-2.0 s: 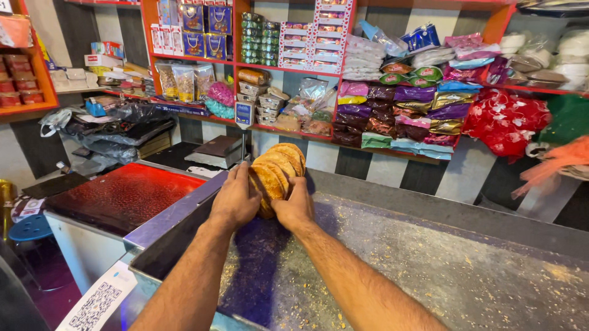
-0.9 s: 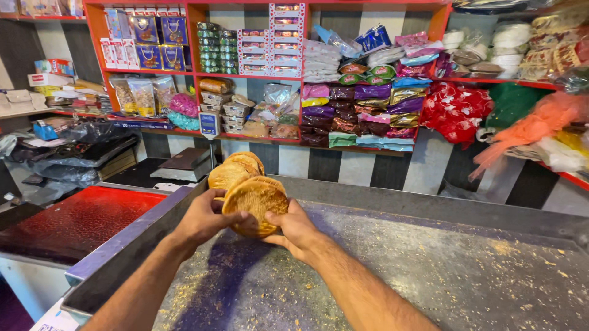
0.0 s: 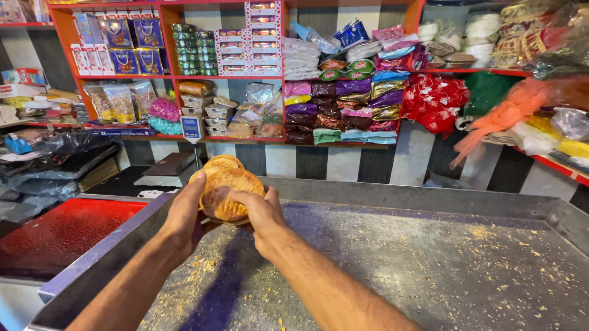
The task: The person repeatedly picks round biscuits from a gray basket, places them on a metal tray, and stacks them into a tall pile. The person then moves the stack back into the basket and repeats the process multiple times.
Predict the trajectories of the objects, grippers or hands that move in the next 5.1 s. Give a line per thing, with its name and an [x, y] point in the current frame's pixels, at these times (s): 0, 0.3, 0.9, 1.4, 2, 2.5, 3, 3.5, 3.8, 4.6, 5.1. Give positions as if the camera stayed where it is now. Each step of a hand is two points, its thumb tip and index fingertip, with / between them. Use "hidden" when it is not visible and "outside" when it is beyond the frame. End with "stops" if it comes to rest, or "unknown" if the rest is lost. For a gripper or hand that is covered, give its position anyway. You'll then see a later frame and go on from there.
stack of round golden biscuits: [230, 196] [211, 195] [226, 202] [256, 213] outside hidden hidden hidden hidden hidden hidden
left hand: [204, 171]/[211, 182] [184, 177]/[196, 179] [211, 198]/[207, 182] [242, 208]/[230, 183] outside/[86, 275] unknown
right hand: [230, 191]/[257, 189] [214, 189]/[239, 171] [236, 200]/[239, 163] [266, 214]/[258, 169] outside/[129, 239] unknown

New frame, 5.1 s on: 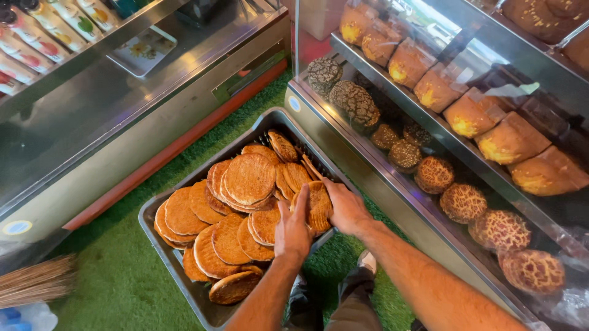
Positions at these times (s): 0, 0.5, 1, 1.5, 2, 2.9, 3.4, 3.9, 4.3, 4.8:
stack of round golden biscuits: [314, 207] [322, 204] [327, 201] [329, 199] [335, 208] hidden hidden hidden hidden hidden
left hand: [317, 232]/[306, 186] [314, 225]/[312, 182] [308, 221]/[318, 190] [313, 229]/[317, 191] [334, 185]/[328, 135] outside outside outside outside outside
right hand: [324, 214]/[324, 182] [336, 215]/[329, 185] [338, 224]/[324, 194] [341, 231]/[328, 201] [357, 175]/[341, 148] outside outside outside outside outside

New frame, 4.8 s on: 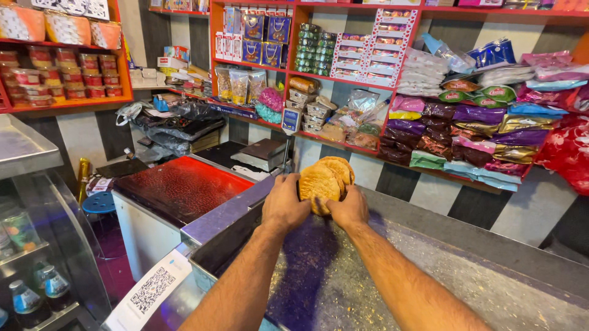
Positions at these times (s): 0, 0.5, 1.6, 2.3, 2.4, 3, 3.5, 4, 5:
stack of round golden biscuits: [319, 187] [323, 199] [350, 211] [347, 211] [349, 211] [379, 223] [412, 275] hidden hidden
left hand: [306, 201]/[300, 178] [309, 202]/[295, 170] [347, 202]/[341, 199] [338, 195]/[331, 184] [340, 202]/[325, 184] [365, 237]/[347, 203] [373, 281]/[350, 226] outside unknown
right hand: [327, 200]/[343, 189] [329, 199]/[342, 186] [362, 208]/[374, 198] [363, 195]/[363, 184] [366, 200]/[369, 187] [382, 223]/[390, 197] [394, 273]/[408, 220] outside unknown

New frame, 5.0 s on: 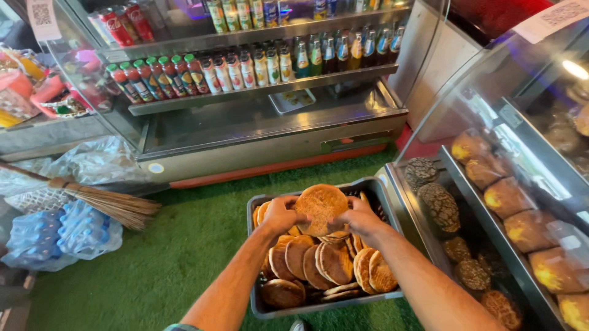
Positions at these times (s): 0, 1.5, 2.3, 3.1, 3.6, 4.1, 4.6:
stack of round golden biscuits: [321, 211] [284, 239] [291, 234] [295, 234] [320, 247] hidden hidden
left hand: [315, 221]/[309, 204] [280, 264]/[273, 249] [288, 256]/[276, 235] [275, 233]/[272, 218] [393, 179]/[401, 158] outside outside
right hand: [329, 225]/[335, 204] [299, 245]/[307, 227] [298, 247]/[313, 234] [318, 248]/[321, 235] [475, 188]/[481, 166] outside outside

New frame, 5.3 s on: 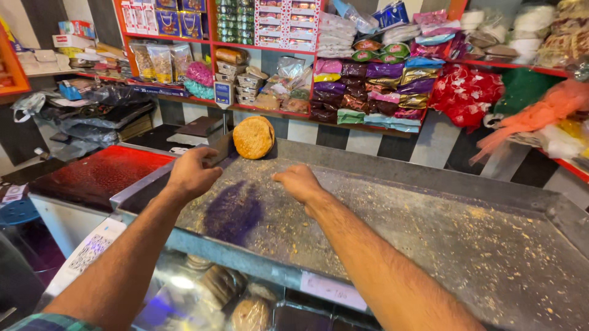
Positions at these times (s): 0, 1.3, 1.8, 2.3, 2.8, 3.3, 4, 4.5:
stack of round golden biscuits: [253, 138] [251, 145] [287, 166] [330, 189] [328, 194] [333, 183] [337, 186] [328, 181]
left hand: [220, 171]/[217, 155] [245, 149]/[240, 141] [277, 153]/[276, 128] [326, 181]/[324, 169] [319, 191]/[318, 181] [328, 165]/[324, 160] [337, 172]/[336, 167] [314, 172]/[310, 164]
right hand: [272, 179]/[278, 182] [251, 152]/[261, 157] [291, 159]/[297, 154] [335, 183]/[337, 167] [335, 200]/[344, 177] [341, 173]/[355, 160] [348, 169]/[354, 165] [334, 176]/[347, 169]

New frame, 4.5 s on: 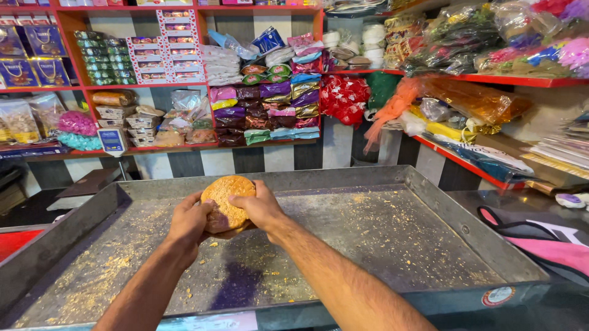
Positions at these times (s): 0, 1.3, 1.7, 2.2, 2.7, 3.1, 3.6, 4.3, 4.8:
stack of round golden biscuits: [227, 205] [225, 286] outside outside hidden hidden hidden outside outside
left hand: [210, 200]/[207, 192] [197, 297]/[189, 262] outside outside unknown
right hand: [228, 198]/[243, 188] [259, 263]/[260, 238] outside outside unknown

